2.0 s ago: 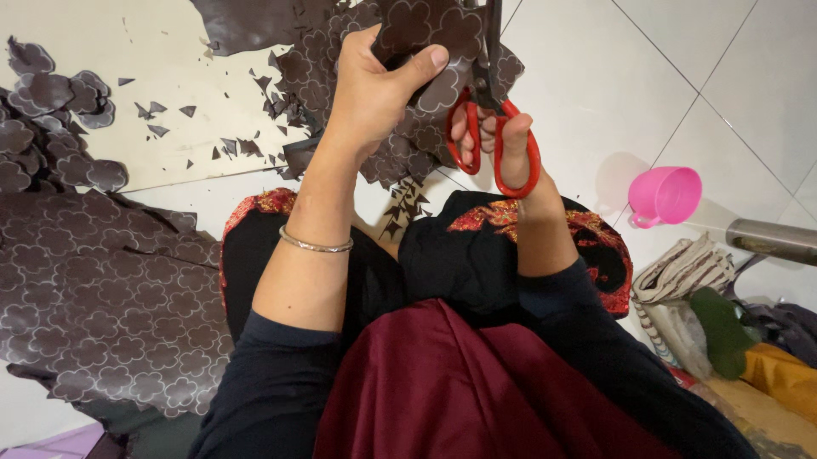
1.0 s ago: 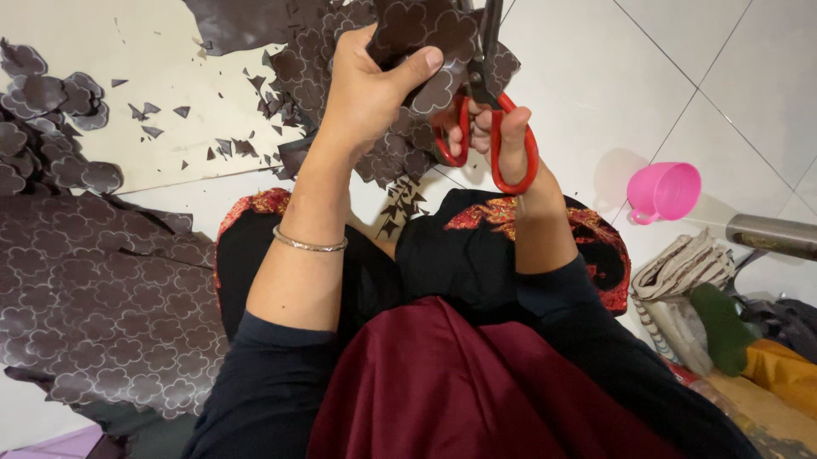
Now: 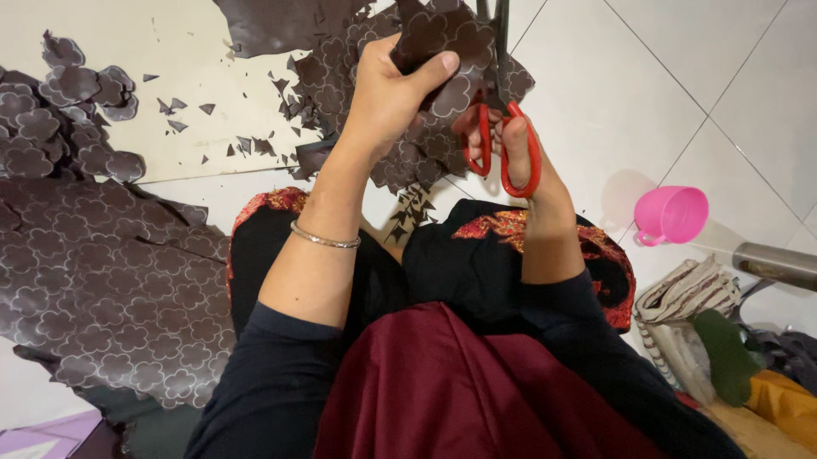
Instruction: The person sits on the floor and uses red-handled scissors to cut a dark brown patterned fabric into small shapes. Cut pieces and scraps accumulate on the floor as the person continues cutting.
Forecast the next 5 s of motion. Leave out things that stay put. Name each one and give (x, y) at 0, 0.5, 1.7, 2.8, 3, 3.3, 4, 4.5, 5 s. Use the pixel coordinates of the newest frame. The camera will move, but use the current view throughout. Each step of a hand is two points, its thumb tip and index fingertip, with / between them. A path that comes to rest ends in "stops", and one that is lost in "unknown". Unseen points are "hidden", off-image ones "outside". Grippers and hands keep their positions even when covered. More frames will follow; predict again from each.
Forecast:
red-handled scissors: (495, 93) (518, 84) (562, 82) (553, 83) (508, 92) (483, 104) (478, 109) (487, 93) (521, 89)
small brown flower-patterned fabric piece: (444, 48) (450, 58) (474, 57) (449, 59) (432, 56) (433, 55) (439, 55) (415, 37) (428, 45)
left hand: (451, 57)/(451, 61) (431, 50)/(447, 54) (437, 58)/(438, 58) (443, 67)/(449, 48) (421, 39)/(427, 21) (442, 42)/(438, 33) (454, 53)/(448, 46) (407, 41)/(400, 23) (434, 68)/(424, 73)
right hand: (526, 129)/(461, 129) (483, 103)/(474, 94) (509, 97)/(514, 76) (512, 101)/(515, 85) (492, 115)/(484, 109) (481, 134)/(465, 126) (493, 137)/(466, 146) (488, 113)/(461, 119) (502, 109)/(477, 104)

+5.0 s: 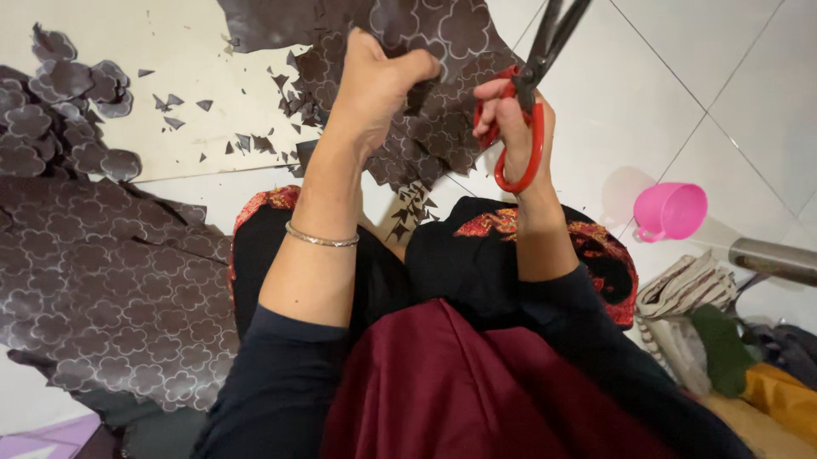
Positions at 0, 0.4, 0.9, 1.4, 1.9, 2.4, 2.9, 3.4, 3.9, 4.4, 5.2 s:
red-handled scissors: (526, 82) (486, 91) (489, 97) (490, 102) (500, 96) (504, 96) (501, 96) (503, 98) (540, 85) (559, 90) (478, 108)
small brown flower-patterned fabric piece: (431, 36) (420, 26) (436, 37) (438, 45) (436, 31) (439, 26) (439, 33) (440, 31) (444, 53) (508, 54) (377, 12)
left hand: (437, 60)/(427, 65) (446, 46)/(442, 54) (460, 61)/(452, 55) (463, 64)/(455, 66) (457, 55)/(448, 42) (454, 53)/(452, 44) (457, 60)/(456, 42) (459, 58)/(458, 40) (450, 93)/(452, 75) (483, 113)/(506, 76) (418, 11)/(424, 14)
right hand: (508, 102)/(480, 98) (483, 102)/(458, 103) (498, 114)/(466, 126) (506, 121)/(466, 132) (513, 119)/(478, 131) (517, 121)/(487, 135) (522, 123)/(479, 132) (525, 124)/(485, 140) (519, 102)/(502, 113) (511, 102)/(505, 109) (456, 133)/(472, 139)

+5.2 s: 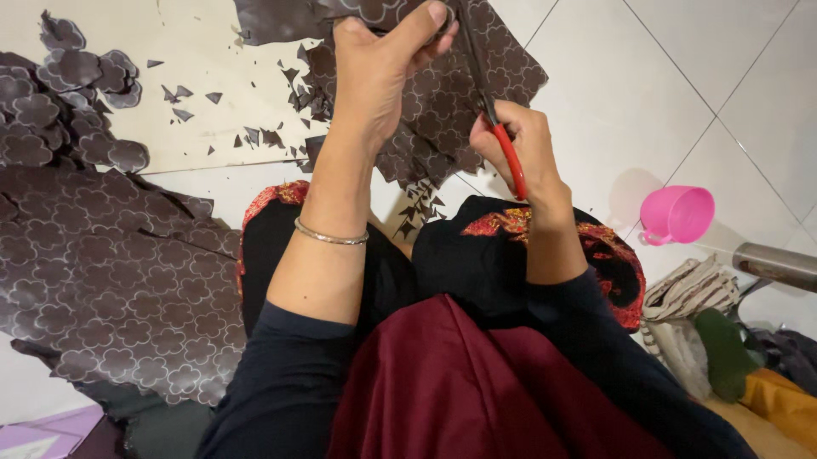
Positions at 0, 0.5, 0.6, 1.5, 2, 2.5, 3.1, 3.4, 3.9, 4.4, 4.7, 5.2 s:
red-handled scissors: (489, 108) (494, 110) (496, 110) (489, 111) (482, 111) (487, 106) (498, 104) (497, 104) (498, 106) (505, 110) (512, 111) (519, 117)
small brown flower-patterned fabric piece: (393, 10) (388, 11) (388, 12) (401, 16) (408, 21) (426, 27) (450, 40) (448, 40) (445, 43) (445, 48) (444, 49) (450, 53)
left hand: (434, 10)/(441, 14) (434, 8)/(438, 15) (435, 8)/(437, 14) (447, 18)/(448, 25) (454, 22)/(458, 21) (470, 31)/(469, 37) (490, 59)/(479, 95) (488, 57)/(484, 75) (485, 57)/(479, 78) (487, 61)/(486, 72) (489, 63)/(483, 72) (488, 72)/(481, 75)
right hand: (466, 133)/(481, 140) (475, 145)/(490, 144) (477, 145)/(493, 146) (479, 143)/(486, 145) (480, 140)/(477, 150) (490, 135)/(477, 142) (509, 135)/(476, 133) (511, 140)/(471, 130) (517, 144)/(478, 133) (524, 143)/(483, 128) (530, 144)/(499, 140) (545, 150)/(516, 155)

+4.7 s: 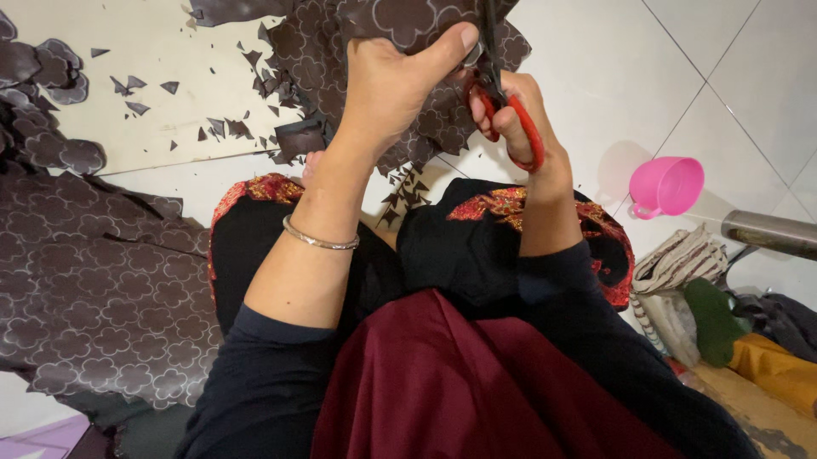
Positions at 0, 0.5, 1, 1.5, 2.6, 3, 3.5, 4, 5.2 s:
red-handled scissors: (492, 84) (499, 91) (499, 87) (487, 92) (454, 85) (455, 90) (462, 93) (470, 96) (469, 91)
small brown flower-patterned fabric piece: (414, 18) (420, 23) (444, 12) (443, 12) (428, 17) (432, 31) (433, 29) (433, 27) (430, 17)
left hand: (464, 32)/(458, 43) (462, 42)/(455, 46) (453, 21)/(445, 11) (445, 21)/outside (436, 5)/outside (439, 9)/(430, 5) (444, 11)/(433, 2) (444, 10)/outside (437, 6)/outside
right hand: (511, 120)/(480, 116) (527, 126)/(499, 131) (525, 123)/(497, 133) (507, 125)/(485, 128) (459, 120)/(443, 124) (464, 127)/(443, 127) (475, 128)/(448, 131) (485, 127)/(463, 137) (478, 119)/(457, 131)

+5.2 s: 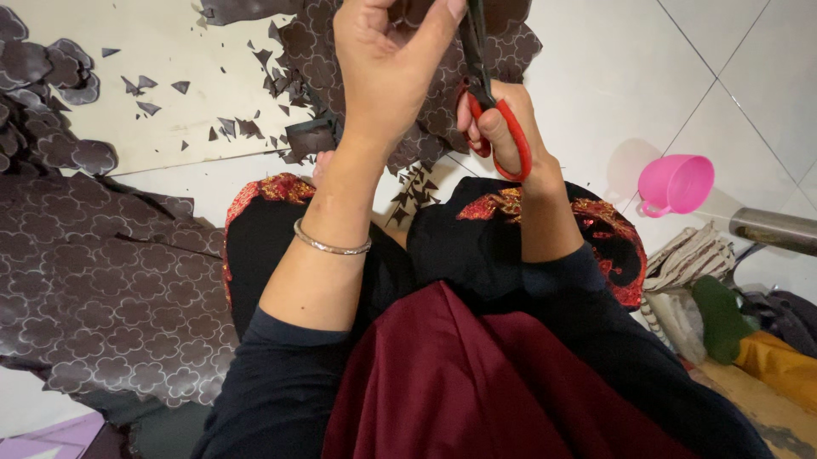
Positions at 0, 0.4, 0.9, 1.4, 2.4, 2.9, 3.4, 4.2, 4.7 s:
red-handled scissors: (481, 89) (481, 89) (481, 90) (477, 88) (478, 86) (486, 89) (490, 88) (474, 96) (511, 75)
small brown flower-patterned fabric piece: (444, 15) (444, 14) (443, 10) (440, 9) (443, 9) (448, 3) outside outside (394, 0)
left hand: (452, 4)/outside (455, 4)/outside (462, 7)/outside (462, 7)/outside (467, 12)/outside (463, 10)/outside (454, 9)/outside outside unknown
right hand: (491, 118)/(467, 129) (495, 119)/(464, 130) (499, 114)/(471, 136) (495, 118)/(468, 135) (498, 117)/(470, 133) (509, 115)/(479, 133) (514, 117)/(486, 135) (483, 117)/(476, 137) (513, 89)/(516, 126)

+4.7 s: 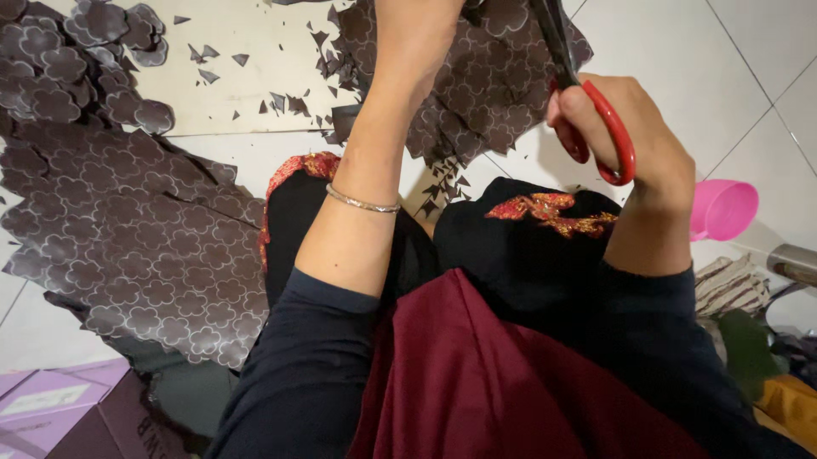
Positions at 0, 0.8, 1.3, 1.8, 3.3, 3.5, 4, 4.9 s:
red-handled scissors: (566, 77) (551, 93) (552, 103) (543, 94) (561, 81) (558, 85) (563, 87) (562, 93)
small brown flower-patterned fabric piece: outside (484, 13) (499, 6) (509, 5) outside outside outside (558, 1)
right hand: (566, 90)/(562, 129) (560, 104)/(554, 150) (568, 116)/(549, 161) (553, 108)/(536, 149) (570, 110)/(563, 126) (560, 113)/(561, 126) (571, 118)/(570, 126) (563, 126)/(560, 130)

